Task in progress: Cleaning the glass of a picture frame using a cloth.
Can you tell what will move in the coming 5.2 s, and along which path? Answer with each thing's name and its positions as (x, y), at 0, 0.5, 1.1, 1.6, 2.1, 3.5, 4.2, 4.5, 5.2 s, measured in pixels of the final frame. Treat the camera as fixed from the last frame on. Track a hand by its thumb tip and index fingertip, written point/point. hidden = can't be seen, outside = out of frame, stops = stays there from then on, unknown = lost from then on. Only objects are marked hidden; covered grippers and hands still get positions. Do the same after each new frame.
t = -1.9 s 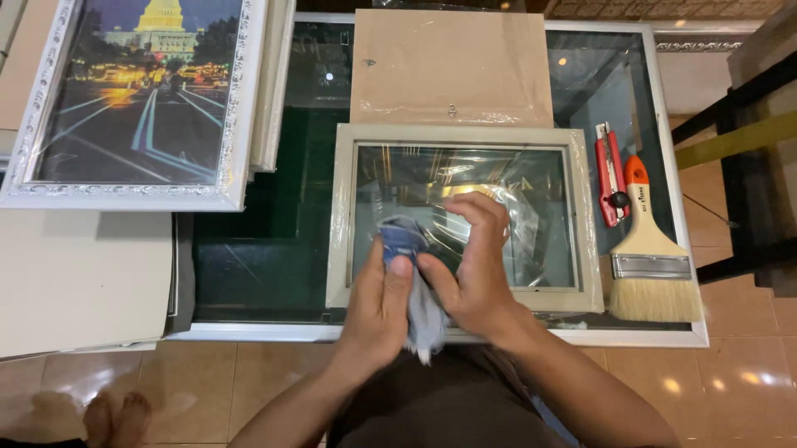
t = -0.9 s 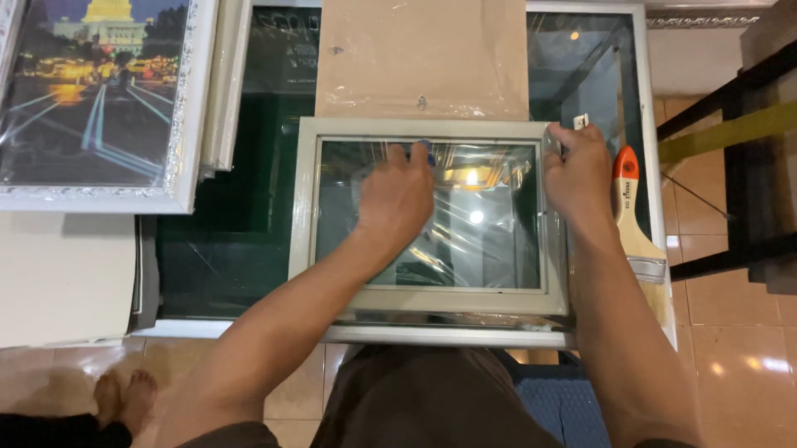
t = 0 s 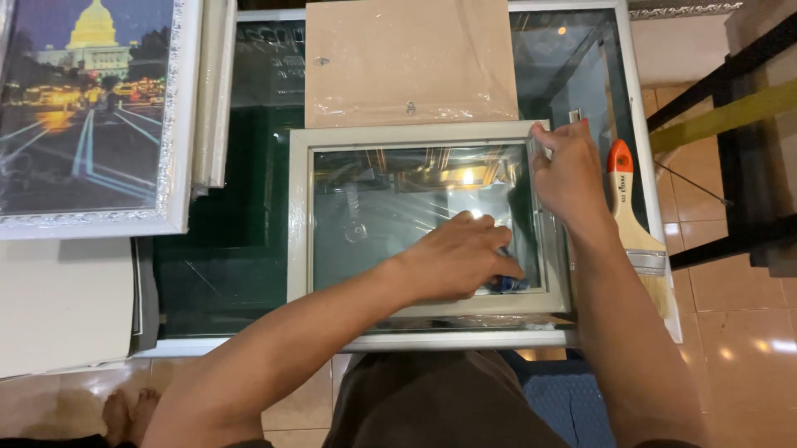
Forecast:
blue denim cloth: (506, 279) (363, 231) (454, 196) (485, 172) (367, 199) (490, 188) (537, 206) (514, 188) (489, 184)
left hand: (491, 282)/(518, 278) (360, 223)/(353, 201) (356, 327)/(289, 231) (352, 330)/(285, 232) (355, 326)/(281, 233) (351, 328)/(280, 232) (327, 333)/(250, 228) (341, 338)/(286, 230) (337, 321)/(273, 217)
right hand: (537, 155)/(533, 128) (384, 246)/(377, 184) (452, 216)/(471, 195) (477, 180)/(493, 159) (363, 213)/(367, 194) (476, 206)/(479, 170) (526, 218)/(543, 184) (510, 199)/(523, 168) (486, 194)/(498, 161)

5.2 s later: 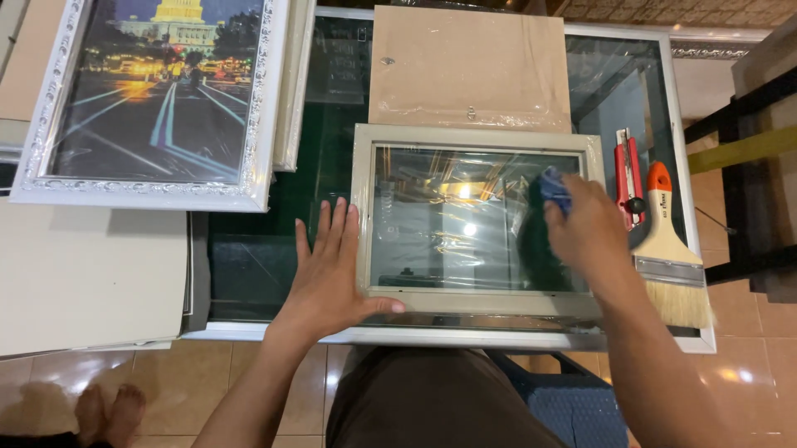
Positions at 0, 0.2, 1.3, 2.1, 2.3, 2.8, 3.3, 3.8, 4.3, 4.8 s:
blue denim cloth: (554, 192) (485, 177) (391, 211) (520, 181) (523, 187) (379, 171) (398, 174) (566, 165) (454, 167) (557, 171)
left hand: (402, 314)/(344, 206) (403, 311)/(347, 207) (342, 260)/(240, 191) (583, 365)/(584, 322) (423, 214)/(317, 129) (401, 318)/(339, 238) (383, 250)/(357, 199) (372, 222)/(363, 178) (372, 222)/(358, 176) (403, 300)/(348, 218)
right hand: (551, 201)/(565, 171) (485, 196)/(494, 163) (400, 231)/(390, 182) (519, 199)/(517, 167) (519, 204)/(519, 172) (386, 189)/(380, 161) (406, 191)/(396, 160) (570, 185)/(574, 157) (458, 191)/(462, 158) (549, 185)/(565, 156)

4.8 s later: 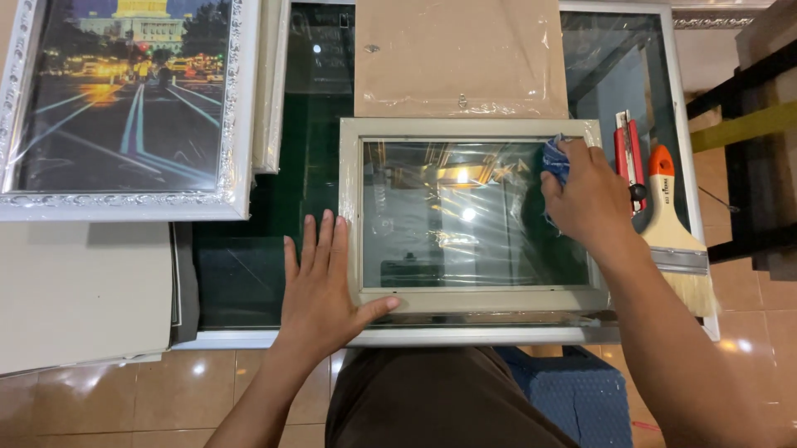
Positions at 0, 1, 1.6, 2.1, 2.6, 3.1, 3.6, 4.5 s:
blue denim cloth: (555, 162) (432, 252) (411, 217) (370, 156) (404, 260) (431, 274) (374, 149) (582, 176)
beige picture frame with glass: (473, 213) (473, 213) (473, 213) (473, 213) (473, 213) (473, 213) (465, 214) (453, 218)
left hand: (396, 303)/(335, 220) (399, 322)/(336, 217) (404, 326)/(343, 219) (401, 330)/(345, 223) (407, 328)/(333, 220) (417, 279)/(441, 248) (379, 166)/(360, 146) (553, 195)/(565, 178)
right hand: (547, 177)/(564, 145) (442, 271)/(422, 237) (412, 225)/(407, 197) (376, 170)/(367, 149) (402, 289)/(387, 245) (440, 278)/(474, 223) (585, 147)/(604, 125) (590, 162)/(587, 136)

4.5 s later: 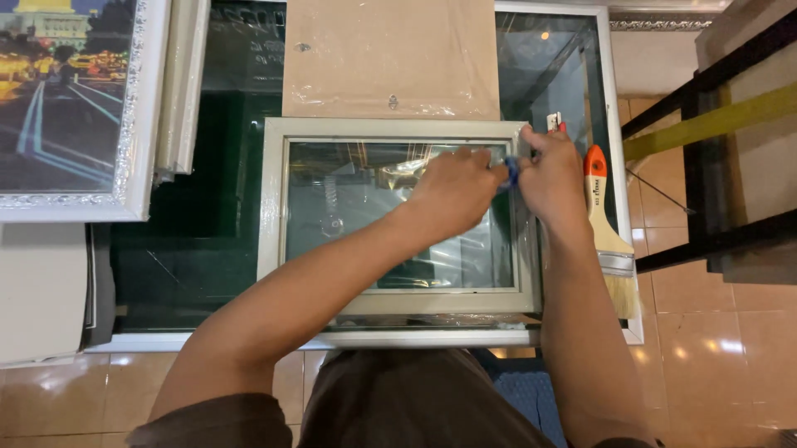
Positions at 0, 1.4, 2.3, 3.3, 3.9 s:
blue denim cloth: (509, 172) (379, 162) (514, 212) (405, 214) (475, 185)
left hand: (482, 191)/(494, 174) (329, 323)/(265, 221) (320, 327)/(270, 222) (330, 325)/(270, 219) (327, 325)/(270, 217)
right hand: (528, 158)/(524, 131) (378, 184)/(388, 162) (497, 230)/(506, 198) (403, 239)/(413, 205) (473, 199)/(483, 174)

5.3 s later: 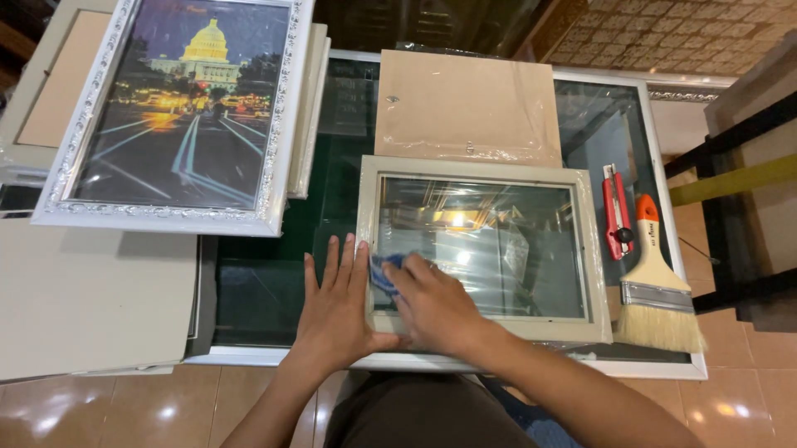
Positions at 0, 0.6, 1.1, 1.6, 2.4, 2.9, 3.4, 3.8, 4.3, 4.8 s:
blue denim cloth: (386, 274) (426, 191) (543, 199) (388, 195) (431, 247) (497, 212) (389, 271) (434, 303) (383, 194) (440, 175)
left hand: (405, 343)/(359, 241) (409, 344)/(358, 239) (407, 345)/(356, 241) (406, 341)/(356, 241) (408, 342)/(360, 239) (406, 344)/(352, 236) (403, 341)/(349, 241) (429, 306)/(417, 249) (381, 201)/(362, 156) (446, 194)/(436, 188)
right hand: (399, 299)/(387, 266) (431, 225)/(418, 193) (534, 220)/(536, 191) (403, 219)/(384, 192) (428, 277)/(431, 236) (502, 230)/(504, 198) (412, 301)/(389, 272) (443, 293)/(434, 281) (577, 194)/(595, 172) (583, 194)/(585, 172)

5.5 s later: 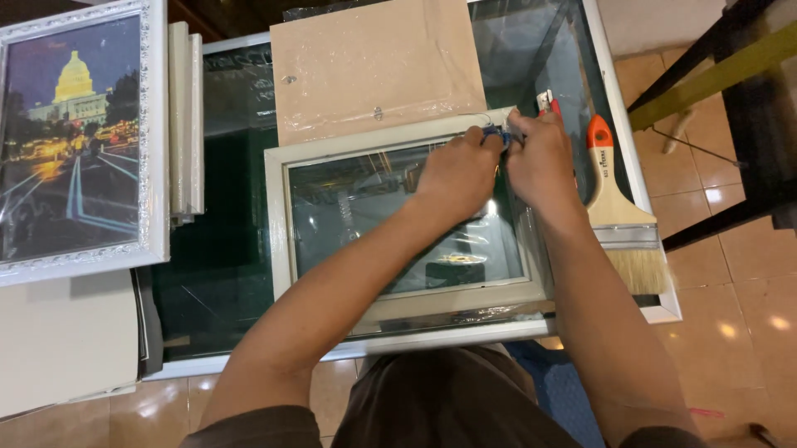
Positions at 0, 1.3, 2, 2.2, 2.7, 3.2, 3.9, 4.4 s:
blue denim cloth: (498, 136) (440, 181) (438, 248) (440, 179) (419, 230) (375, 309) (490, 198) (355, 184)
beige picture frame with glass: (405, 221) (379, 231) stops
left hand: (486, 165)/(488, 153) (314, 300)/(263, 239) (329, 307)/(267, 244) (329, 306)/(266, 243) (333, 323)/(266, 259) (350, 312)/(345, 288) (334, 314)/(290, 232) (304, 272)/(265, 229)
right hand: (518, 139)/(512, 113) (457, 241)/(449, 220) (449, 255)/(438, 220) (437, 195)/(441, 169) (422, 254)/(413, 215) (400, 320)/(408, 309) (478, 208)/(498, 177) (362, 211)/(367, 187)

